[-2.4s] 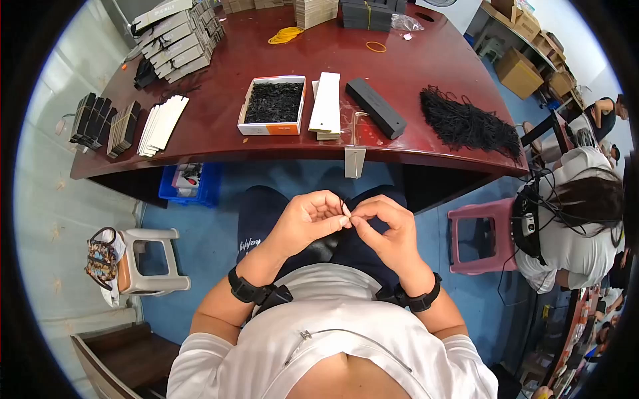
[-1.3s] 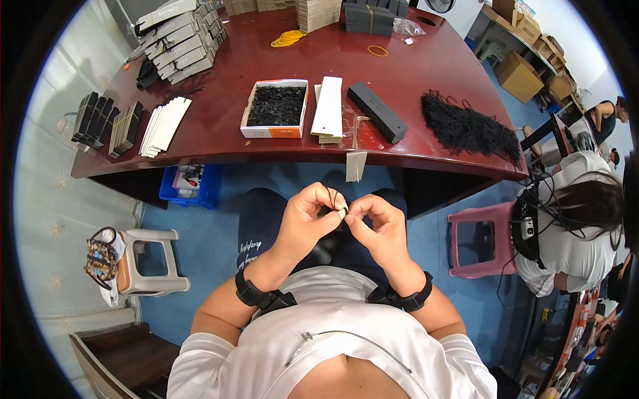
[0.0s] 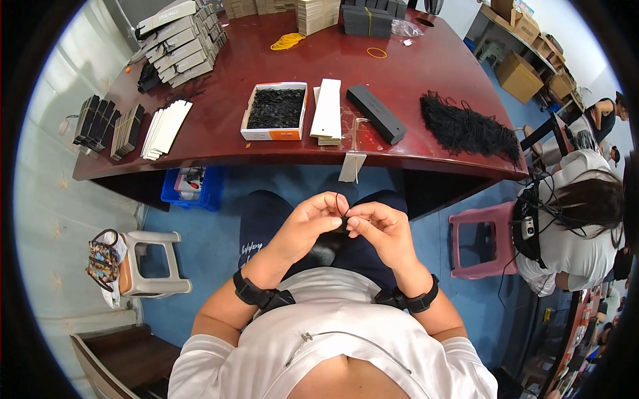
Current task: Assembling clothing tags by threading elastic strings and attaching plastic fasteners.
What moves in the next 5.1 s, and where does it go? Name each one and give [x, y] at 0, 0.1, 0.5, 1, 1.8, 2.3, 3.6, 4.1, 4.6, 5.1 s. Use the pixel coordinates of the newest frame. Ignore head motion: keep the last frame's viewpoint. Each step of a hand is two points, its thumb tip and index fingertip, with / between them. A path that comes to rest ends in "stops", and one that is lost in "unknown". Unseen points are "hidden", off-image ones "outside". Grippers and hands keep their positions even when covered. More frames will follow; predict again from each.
white and black paper tag pair: [351, 168] [351, 168] [351, 168] [358, 168] [361, 242] [373, 216] [364, 264] [372, 241] [352, 234] [349, 228]
black elastic string: [340, 202] [339, 204] [366, 200] [362, 209] [360, 219] [353, 211] [346, 214] [403, 202] [385, 203] [385, 208]
left hand: [342, 220]/[342, 214] [336, 211]/[341, 210] [346, 179]/[350, 185] [348, 175]/[352, 164] [357, 187]/[356, 197] [347, 159]/[358, 169] [330, 172]/[335, 169] [360, 252]/[362, 232] [343, 246]/[351, 235] [334, 243]/[338, 235]
right hand: [354, 221]/[348, 211] [353, 223]/[348, 216] [378, 220]/[376, 211] [373, 238]/[373, 234] [367, 255]/[371, 250] [379, 225]/[378, 223] [355, 249]/[358, 249] [387, 218]/[394, 207] [378, 210]/[363, 207] [414, 192]/[396, 200]

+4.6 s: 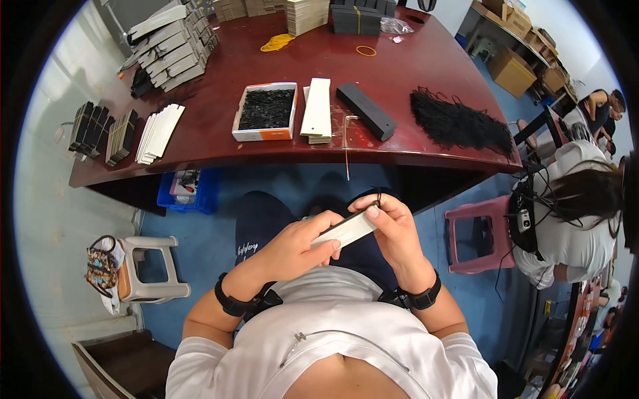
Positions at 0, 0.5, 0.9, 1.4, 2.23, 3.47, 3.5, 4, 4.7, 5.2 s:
white and black paper tag pair: [345, 230] [339, 225] [283, 216] [169, 102] hidden [167, 131] stops
black elastic string: [378, 199] [379, 204] [318, 194] hidden hidden hidden hidden hidden hidden hidden
black paper tag: [366, 109] [366, 109] [366, 109] [366, 109] [366, 109] [367, 103] [368, 102] [426, 74] [352, 197] [349, 192]
white paper tag: [318, 106] [318, 106] [318, 106] [318, 106] [318, 106] [318, 106] [318, 106] [321, 105] [294, 121] [338, 217]
left hand: [338, 244]/[345, 232] [329, 241]/[333, 232] [268, 223]/[285, 218] [169, 104]/[173, 100] [202, 108]/[199, 94] [311, 141]/[324, 122] [311, 141]/[324, 122] [317, 141]/[323, 126] [268, 110]/[277, 90] [340, 211]/[343, 205]
right hand: [372, 206]/[356, 204] [406, 187]/[389, 196] [383, 216]/[363, 224] [375, 223]/[365, 226] [453, 144]/[451, 134] [376, 126]/[392, 123] [376, 125]/[392, 122] [447, 118]/[441, 112] [359, 189]/[360, 185] [354, 194]/[358, 191]

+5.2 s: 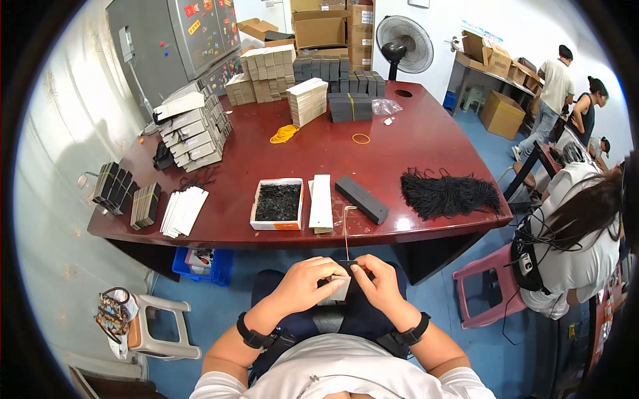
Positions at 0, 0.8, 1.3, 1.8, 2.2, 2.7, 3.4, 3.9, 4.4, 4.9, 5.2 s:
black paper tag: [348, 265] [345, 239] hidden hidden hidden hidden hidden hidden hidden hidden hidden
white paper tag: [339, 286] [346, 258] [346, 245] stops
black elastic string: hidden hidden hidden hidden [410, 182] [389, 166] [338, 274] [362, 271] [348, 274] stops
left hand: [341, 282]/[343, 277] [346, 261]/[348, 254] [337, 243]/[346, 228] [375, 208]/[376, 201] [413, 186]/[398, 183] [368, 158]/[366, 160] [247, 251]/[248, 259] [310, 272]/[313, 261] [278, 266]/[283, 263] [342, 273]/[346, 269] [341, 272]/[349, 270]
right hand: [354, 266]/[358, 264] [406, 225]/[408, 223] [411, 181]/[413, 178] [414, 180]/[416, 177] [411, 186]/[411, 180] [414, 182]/[414, 178] [431, 265]/[426, 283] [411, 261]/[409, 252] [424, 254]/[418, 252] [352, 275]/[349, 278] [351, 274]/[346, 280]

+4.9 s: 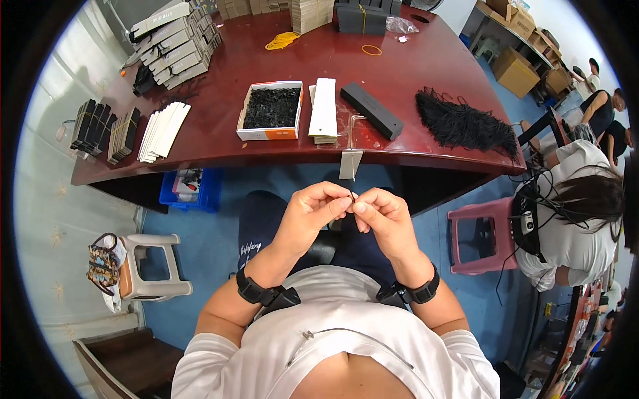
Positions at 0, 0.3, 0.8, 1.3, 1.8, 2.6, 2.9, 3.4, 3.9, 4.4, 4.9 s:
black elastic string: [352, 198] [352, 198] [351, 197] [341, 210] [357, 210] [348, 227] [347, 223] [343, 224] [341, 222] [350, 223] [351, 222]
left hand: [345, 202]/[350, 197] [344, 200]/[354, 198] [344, 200]/[351, 201] [344, 217]/[343, 213] [323, 240]/[328, 232] [343, 235]/[339, 232] [344, 227]/[341, 220] [345, 227]/[346, 213] [337, 222]/[334, 222] [268, 111]/[270, 105] [281, 111]/[276, 110]
right hand: [357, 205]/[353, 207] [356, 203]/[349, 210] [351, 202]/[348, 208] [347, 214]/[347, 210] [376, 204]/[369, 198] [353, 235]/[336, 193] [353, 228]/[339, 187] [348, 226]/[347, 224] [347, 226]/[341, 224] [356, 225]/[353, 223] [356, 225]/[354, 224]

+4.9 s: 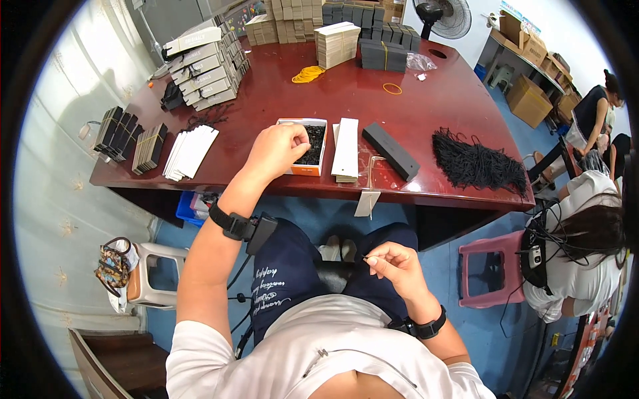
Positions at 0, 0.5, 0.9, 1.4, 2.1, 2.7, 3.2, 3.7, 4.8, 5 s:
black elastic string: [365, 258] [361, 265] [361, 259] [362, 259] [368, 239] [374, 248] stops
small black fastener: hidden hidden hidden [300, 133] [370, 251] [375, 254] [370, 242] stops
left hand: [306, 148]/[301, 146] [301, 146]/[293, 144] [293, 145]/[291, 138] [293, 133]/[293, 133] [362, 249]/[352, 240] [371, 259]/[364, 250] [363, 243]/[359, 240] [368, 254]/[367, 250] [366, 248]/[362, 246] [367, 248]/[362, 245]
right hand: [370, 261]/[368, 260] [367, 265]/[363, 264] [367, 261]/[364, 260] [367, 262]/[365, 262] [375, 241]/[371, 237] [377, 251]/[374, 249] [379, 246]/[377, 242] [376, 250]/[376, 243] [375, 249]/[378, 249] [375, 250]/[377, 250]

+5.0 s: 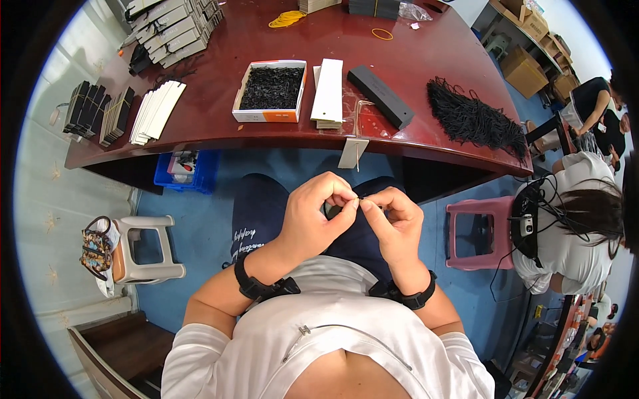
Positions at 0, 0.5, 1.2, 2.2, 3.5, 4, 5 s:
black elastic string: [359, 198] [359, 198] [359, 196] [352, 199] [348, 205] [338, 192] [341, 189]
small black fastener: [359, 200] [359, 201] [360, 201] [353, 205] [356, 215] [355, 211] [355, 204]
right hand: [363, 205]/[365, 205] [363, 206]/[366, 207] [361, 204]/[363, 197] [355, 211]/[350, 206] [360, 220]/[362, 214] [359, 216]/[360, 206] [357, 206]/[355, 204]

